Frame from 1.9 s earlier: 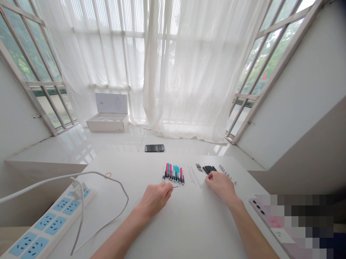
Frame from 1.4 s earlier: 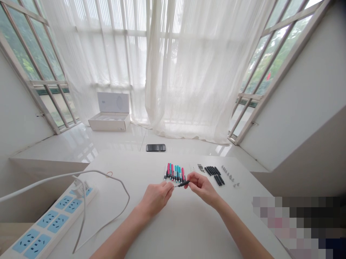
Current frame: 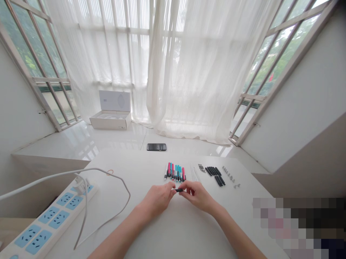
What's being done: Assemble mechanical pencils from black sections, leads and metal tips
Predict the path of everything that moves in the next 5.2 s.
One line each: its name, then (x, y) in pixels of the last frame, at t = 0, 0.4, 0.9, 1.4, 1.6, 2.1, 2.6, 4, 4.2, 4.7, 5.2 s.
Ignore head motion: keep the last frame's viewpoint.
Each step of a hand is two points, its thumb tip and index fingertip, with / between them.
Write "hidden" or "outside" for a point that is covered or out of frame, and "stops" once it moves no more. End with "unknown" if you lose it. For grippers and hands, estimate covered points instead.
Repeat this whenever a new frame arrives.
pink pencil barrel: hidden hidden (168, 193) (169, 192) (167, 191) (167, 192) (165, 190) (168, 189) (167, 188) (169, 186) (171, 184)
metal pencil tip: hidden hidden hidden hidden hidden (233, 182) (187, 181) (181, 189) (180, 188) (182, 187) (185, 184)
left hand: (173, 192)/(173, 192) (173, 193)/(172, 194) (174, 196)/(173, 192) (173, 194)/(171, 194) (172, 193)/(171, 194) (173, 194)/(173, 194) (171, 191)/(170, 193) (173, 192)/(173, 193) (171, 189)/(173, 192) (172, 188)/(173, 189) (170, 185)/(171, 187)
right hand: (181, 193)/(179, 193) (179, 193)/(179, 192) (181, 190)/(183, 197) (181, 190)/(182, 192) (212, 169)/(212, 174) (234, 186)/(233, 187) (189, 183)/(188, 182) (180, 188)/(182, 197) (180, 189)/(178, 191) (182, 185)/(185, 196) (185, 182)/(190, 193)

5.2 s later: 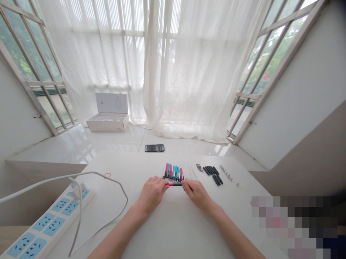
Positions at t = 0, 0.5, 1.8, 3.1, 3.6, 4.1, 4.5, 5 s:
pink pencil barrel: (168, 185) (168, 184) (133, 172) stops
black grip section: (177, 185) (176, 185) (136, 165) stops
pink pencil barrel: (182, 173) (182, 173) (186, 176) (167, 194) stops
thin white lead tube: hidden hidden hidden (194, 175) (194, 175) (193, 173) (186, 179) (181, 184)
left hand: (167, 186)/(168, 188) (167, 186)/(169, 186) (137, 170)/(136, 169) (174, 187)/(173, 189) (174, 191)/(172, 194) (174, 191)/(173, 195) (175, 194)/(175, 198) (174, 194)/(174, 198)
right hand: (183, 183)/(187, 194) (181, 182)/(186, 195) (191, 182)/(190, 182) (198, 177)/(199, 182) (196, 176)/(197, 182) (192, 173)/(192, 178) (183, 181)/(182, 183) (180, 186)/(175, 184)

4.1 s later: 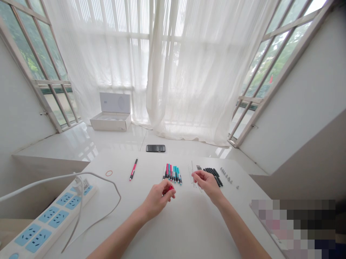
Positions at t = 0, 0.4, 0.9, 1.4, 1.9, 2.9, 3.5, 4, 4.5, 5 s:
thin white lead tube: (193, 173) (186, 179) (181, 184) (179, 186) (176, 188) (169, 180) (175, 188) stops
small metal spring: hidden hidden hidden hidden hidden (201, 172) (193, 174) (179, 185) (180, 185) (177, 186)
left hand: (175, 191)/(173, 195) (175, 194)/(175, 197) (174, 193)/(173, 198) (174, 193)/(175, 198) (173, 192)/(177, 197) (169, 185)/(168, 192) (169, 191)/(168, 196) stops
right hand: (192, 174)/(192, 179) (183, 181)/(182, 183) (180, 185)/(175, 183) (178, 188)/(176, 190) (177, 189)/(174, 192) (204, 176)/(200, 174) (194, 175)/(193, 177) (181, 185)/(180, 188) stops

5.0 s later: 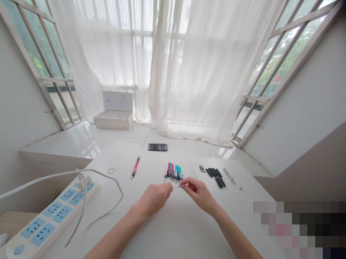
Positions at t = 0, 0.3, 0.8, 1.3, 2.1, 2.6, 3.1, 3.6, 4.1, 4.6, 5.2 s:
black grip section: hidden hidden hidden (210, 174) (199, 174) (180, 187) (177, 191) (177, 190) (174, 192) stops
left hand: (170, 190)/(168, 194) (170, 189)/(168, 193) (172, 194)/(171, 197) (173, 194)/(172, 196) (171, 191)/(170, 194) (171, 190)/(169, 193) (174, 196)/(171, 195) stops
right hand: (182, 186)/(181, 188) (185, 184)/(182, 186) (177, 191)/(177, 191) (209, 175)/(208, 176) (199, 177)/(198, 176) (181, 189)/(180, 188) (177, 194)/(175, 194) (179, 192)/(177, 190) (179, 191)/(181, 197) (179, 190)/(181, 199) (179, 194)/(177, 191)

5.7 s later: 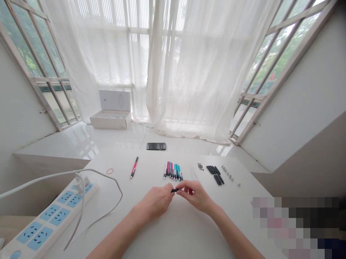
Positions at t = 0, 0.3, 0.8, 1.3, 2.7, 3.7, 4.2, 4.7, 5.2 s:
pink pencil barrel: (166, 193) (166, 192) (165, 191) (165, 190) (165, 188) (169, 186) (168, 185) (132, 160) (130, 164)
black grip section: (175, 190) (174, 190) (174, 189) (175, 188) (174, 186) (178, 185) (176, 185) (136, 153) (133, 158)
metal pencil tip: (239, 185) (239, 185) (239, 185) (239, 185) (178, 186) (184, 185) (183, 185) (141, 150) (137, 155)
left hand: (171, 195)/(170, 196) (172, 194)/(170, 193) (171, 192)/(170, 193) (171, 191)/(170, 192) (170, 189)/(171, 190) (169, 187)/(168, 189) (167, 185)/(168, 189) (129, 164)/(132, 158) (130, 167)/(133, 166)
right hand: (177, 192)/(176, 192) (178, 193)/(177, 193) (189, 179)/(189, 177) (238, 184)/(239, 184) (179, 186)/(178, 187) (185, 182)/(189, 191) (183, 183)/(187, 193) (189, 177)/(187, 179) (185, 185)/(182, 181)

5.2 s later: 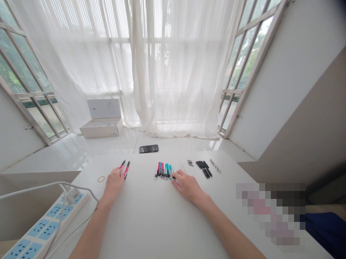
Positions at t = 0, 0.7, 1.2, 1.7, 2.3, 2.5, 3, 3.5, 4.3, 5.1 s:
teal pencil barrel: (171, 171) (174, 177) (178, 176) (161, 183) (160, 185) (161, 185) (160, 185) (159, 185) (160, 186) (156, 190)
thin white lead tube: hidden hidden hidden hidden (182, 170) (183, 169) (183, 170) (174, 174) (167, 182) (165, 183)
left hand: (120, 172)/(125, 171) (123, 175)/(124, 172) (149, 180)/(151, 179) (161, 181)/(164, 184) (158, 188)/(165, 183) (158, 188)/(164, 185) (158, 189)/(163, 185) (158, 189)/(164, 184) (160, 189)/(165, 188) (161, 187)/(161, 195)
right hand: (174, 183)/(172, 179) (176, 182)/(176, 181) (180, 182)/(178, 180) (165, 194)/(167, 196) (185, 173)/(189, 177) (186, 173)/(188, 177) (187, 172)/(189, 177) (171, 174)/(173, 176) (166, 181)/(166, 182) (169, 183)/(167, 180)

